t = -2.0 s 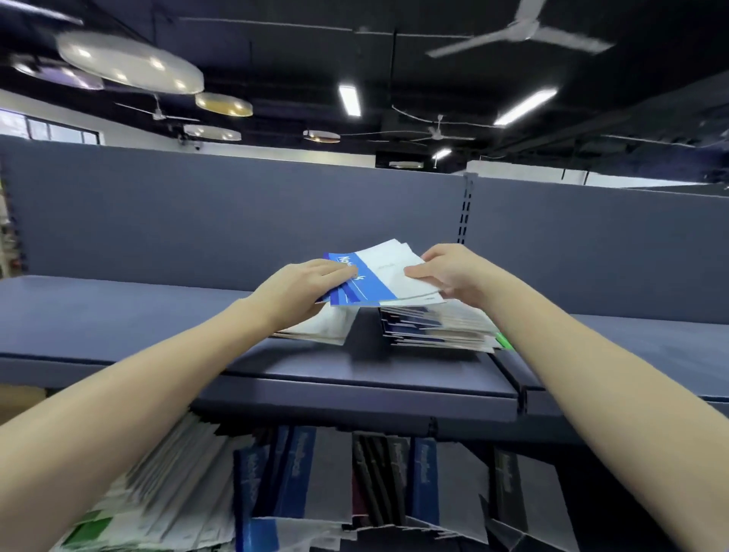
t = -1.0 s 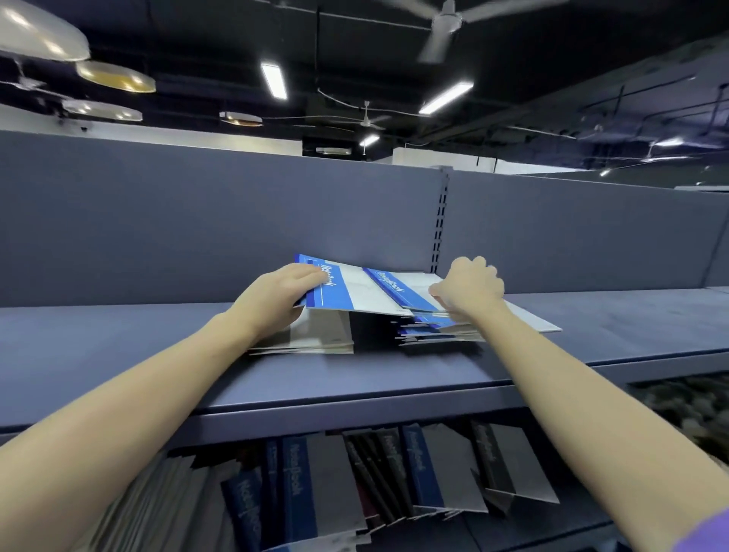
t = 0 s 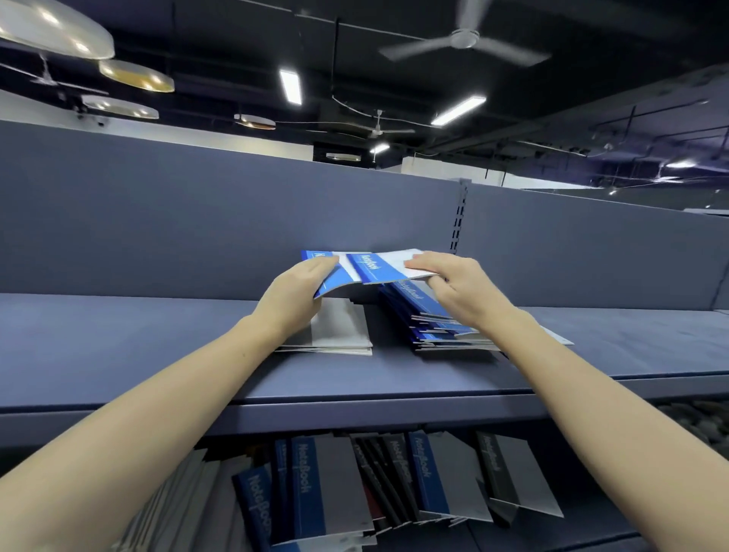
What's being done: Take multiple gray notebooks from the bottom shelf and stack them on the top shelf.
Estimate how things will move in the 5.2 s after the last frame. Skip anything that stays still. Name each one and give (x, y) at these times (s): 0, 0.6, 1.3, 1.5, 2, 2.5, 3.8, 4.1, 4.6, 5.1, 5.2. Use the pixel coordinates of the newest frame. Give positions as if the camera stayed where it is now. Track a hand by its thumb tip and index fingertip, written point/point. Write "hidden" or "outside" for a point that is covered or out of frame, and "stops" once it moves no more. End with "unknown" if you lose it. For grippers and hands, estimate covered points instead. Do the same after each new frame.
blue and white notebook: (390, 266) (440, 298) (428, 296) (428, 296) hidden hidden hidden hidden hidden hidden hidden
blue and white notebook: (336, 270) (354, 279) (364, 262) (402, 255) (435, 298) (439, 299) (452, 306) stops
left hand: (307, 289)/(330, 260) (310, 293)/(335, 274) (329, 286)/(336, 266) (336, 289)/(345, 266) (346, 294)/(349, 279) (395, 293)/(392, 290) (468, 532)/(467, 517) outside (368, 534)/(360, 487) (349, 541)/(343, 507) (347, 547)/(343, 517)
right hand: (437, 279)/(408, 268) (440, 315)/(441, 309) (412, 272)/(380, 254) (459, 265)/(432, 248) (465, 301)/(455, 315) (469, 295)/(464, 297) (542, 524)/(530, 515) outside (429, 533)/(418, 507) (411, 524)/(413, 479) (413, 521)/(414, 485)

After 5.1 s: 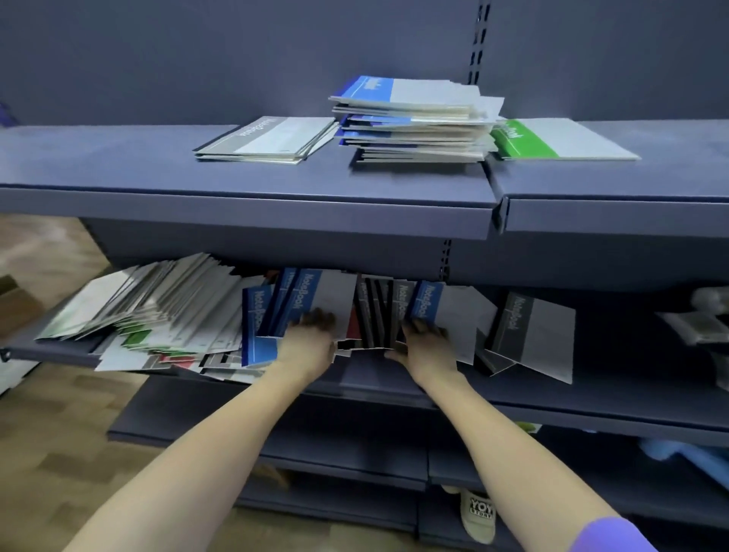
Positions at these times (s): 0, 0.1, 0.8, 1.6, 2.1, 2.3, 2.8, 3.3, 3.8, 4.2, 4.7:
blue and white notebook: (444, 319) (444, 319) (445, 320) (363, 335) (369, 334) (362, 340) (349, 341) (366, 148) outside (389, 74) (390, 79)
gray and white notebook: hidden hidden hidden (317, 338) (317, 336) (316, 338) (301, 346) (266, 245) (225, 13) (228, 6) (268, 128)
left hand: (322, 348)/(326, 324) (319, 351)/(324, 331) (318, 339)/(334, 326) (305, 352)/(319, 327) (344, 407)/(334, 348) (312, 393)/(327, 355) (280, 353)/(305, 340) (235, 183)/(282, 185) outside outside (270, 137)/(272, 147)
right hand: (386, 350)/(404, 317) (387, 348)/(403, 322) (424, 330)/(425, 327) (346, 393)/(351, 352) (378, 379)/(370, 353) (375, 390)/(367, 358) (371, 365)/(350, 354) (354, 167)/(357, 166) outside (397, 73)/(377, 57) (340, 92)/(375, 96)

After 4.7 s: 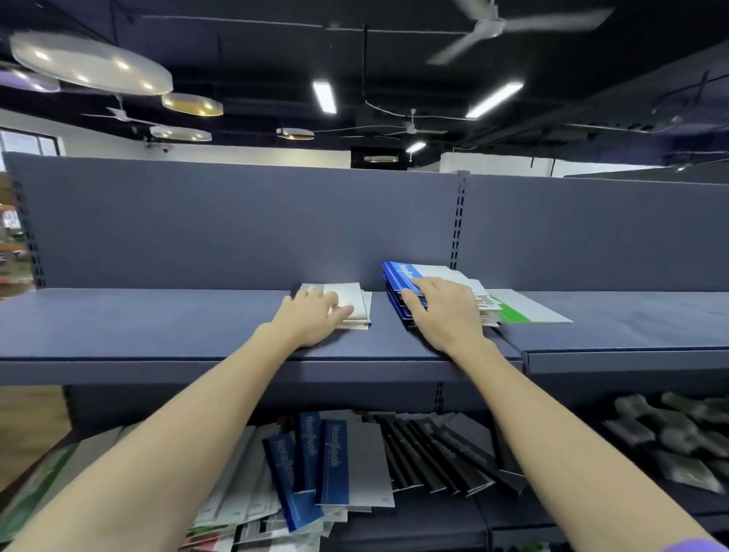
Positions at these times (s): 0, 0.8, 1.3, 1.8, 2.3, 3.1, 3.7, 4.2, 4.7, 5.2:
gray and white notebook: (470, 446) (470, 446) (470, 446) (470, 446) (503, 441) (486, 453) (429, 475) (421, 504) (396, 450) (342, 327)
gray and white notebook: (508, 453) (508, 453) (508, 453) (508, 453) (534, 447) (522, 467) (477, 490) (447, 497) (471, 457) (431, 305)
left hand: (341, 310)/(332, 314) (415, 335)/(405, 325) (435, 517)/(441, 495) (464, 506)/(462, 478) (491, 480)/(481, 448) (497, 500)/(489, 480) (439, 549)/(442, 510) (414, 528)/(437, 516) (383, 432)/(405, 411) (317, 299)/(349, 282)
right hand: (409, 289)/(416, 285) (456, 336)/(460, 342) (482, 526)/(483, 499) (504, 504)/(503, 477) (505, 490)/(508, 471) (509, 502)/(514, 483) outside/(471, 496) (489, 551)/(460, 527) (477, 444)/(449, 436) (446, 312)/(431, 306)

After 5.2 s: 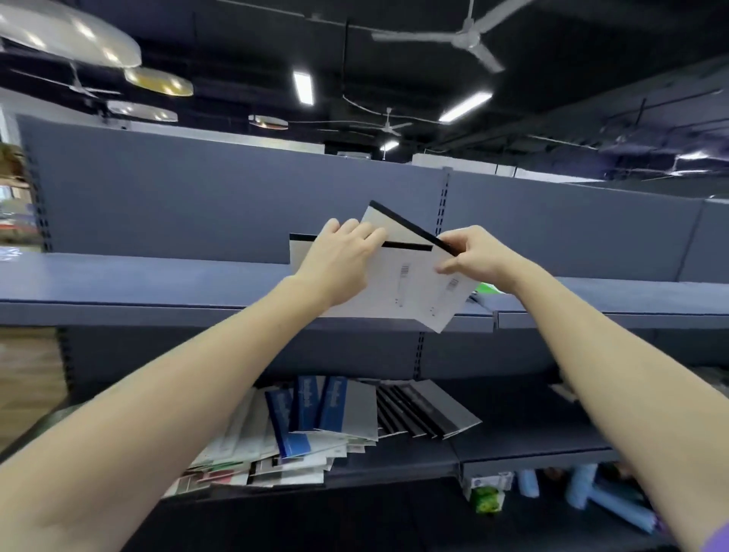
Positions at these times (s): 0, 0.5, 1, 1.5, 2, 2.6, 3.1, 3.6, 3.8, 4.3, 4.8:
gray and white notebook: (364, 277) (273, 254) (234, 274) (247, 266) (311, 275) (323, 276) (327, 274) (328, 271) stops
gray and white notebook: (427, 267) (330, 254) (328, 268) (330, 272) hidden hidden hidden hidden hidden hidden hidden
left hand: (343, 255)/(367, 244) (273, 262)/(291, 253) (269, 271)/(266, 273) (247, 263)/(261, 256) (263, 276)/(290, 275) (303, 272)/(294, 264) (312, 284)/(297, 280) (305, 278)/(288, 273) (330, 276)/(325, 272) (357, 410)/(362, 399) (364, 441)/(368, 418)
right hand: (442, 270)/(430, 265) (363, 259)/(348, 256) (324, 271)/(323, 284) (331, 276)/(320, 278) (355, 279)/(338, 270) (338, 271)/(349, 276) (345, 272)/(342, 274) (347, 266)/(347, 271) (365, 273)/(363, 276) (422, 417)/(418, 407) (426, 445)/(426, 428)

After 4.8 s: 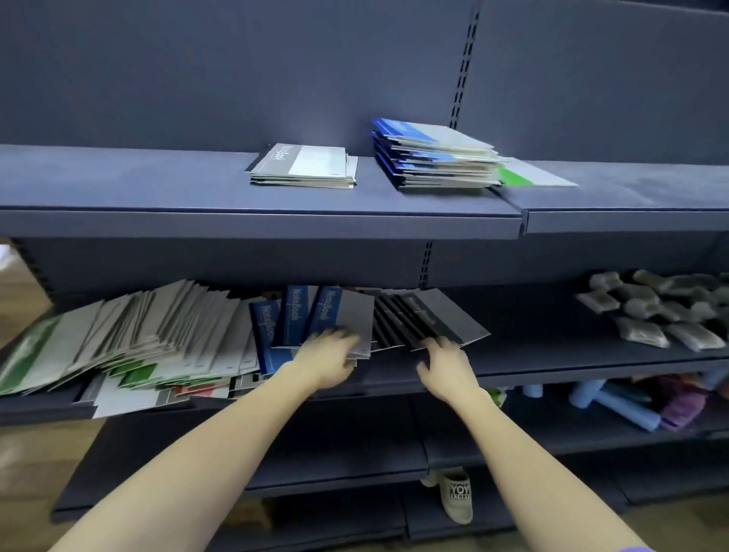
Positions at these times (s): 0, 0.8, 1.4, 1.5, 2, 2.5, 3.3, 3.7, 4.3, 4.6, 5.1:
gray and white notebook: (442, 318) (442, 318) (440, 311) (439, 312) (444, 313) (438, 333) (446, 359) (433, 263) outside (308, 132) (313, 167)
gray and white notebook: hidden (413, 312) (421, 324) (424, 324) (436, 330) (416, 347) (420, 366) (380, 281) (282, 108) (232, 99) (300, 151)
left hand: (352, 360)/(360, 335) (425, 351)/(422, 326) (436, 353)/(425, 340) (446, 350)/(426, 340) (448, 357)/(436, 342) (439, 386)/(420, 366) (385, 373)/(411, 356) (335, 266)/(347, 261) (186, 31)/(207, 22) (126, 82)/(162, 60) (255, 157)/(270, 150)
right hand: (423, 363)/(425, 344) (440, 345)/(439, 329) (452, 344)/(468, 343) (456, 339)/(461, 338) (481, 333)/(467, 323) (458, 360)/(460, 354) (479, 378)/(453, 368) (447, 263)/(456, 273) (363, 7)/(362, 32) (332, 133)/(326, 129) (335, 160)/(337, 163)

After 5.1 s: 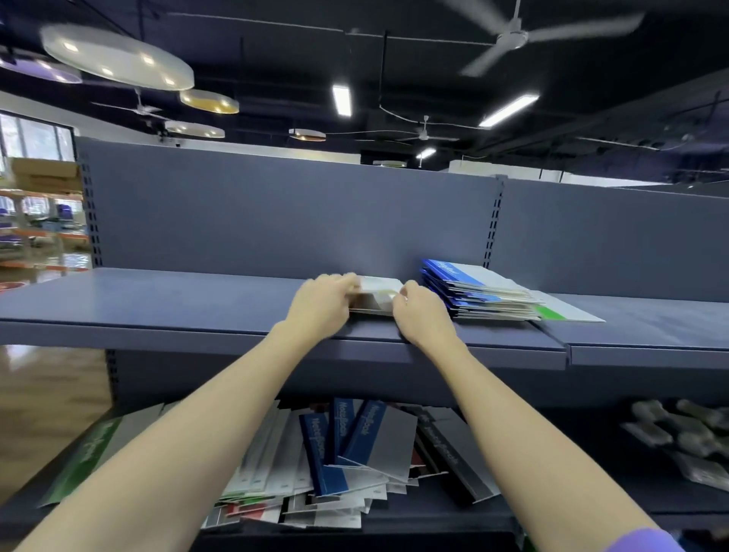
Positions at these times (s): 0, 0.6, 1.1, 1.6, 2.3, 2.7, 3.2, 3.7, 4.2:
gray and white notebook: (382, 299) (344, 295) stops
gray and white notebook: (458, 452) (458, 452) (458, 452) (458, 452) (458, 452) (475, 437) (468, 438) stops
left hand: (345, 294)/(354, 288) (377, 326)/(373, 322) (409, 461)/(409, 454) (404, 496)/(406, 465) (381, 531)/(391, 491) (396, 475)/(405, 449) (404, 471)/(401, 457) (394, 472)/(400, 463) (400, 476)/(399, 472)
right hand: (405, 297)/(403, 298) (412, 311)/(411, 310) (461, 464)/(464, 453) (464, 511)/(467, 488) (461, 494)/(469, 470) (453, 488)/(472, 472) (457, 515)/(466, 490) (473, 484)/(467, 474) (485, 491)/(465, 471)

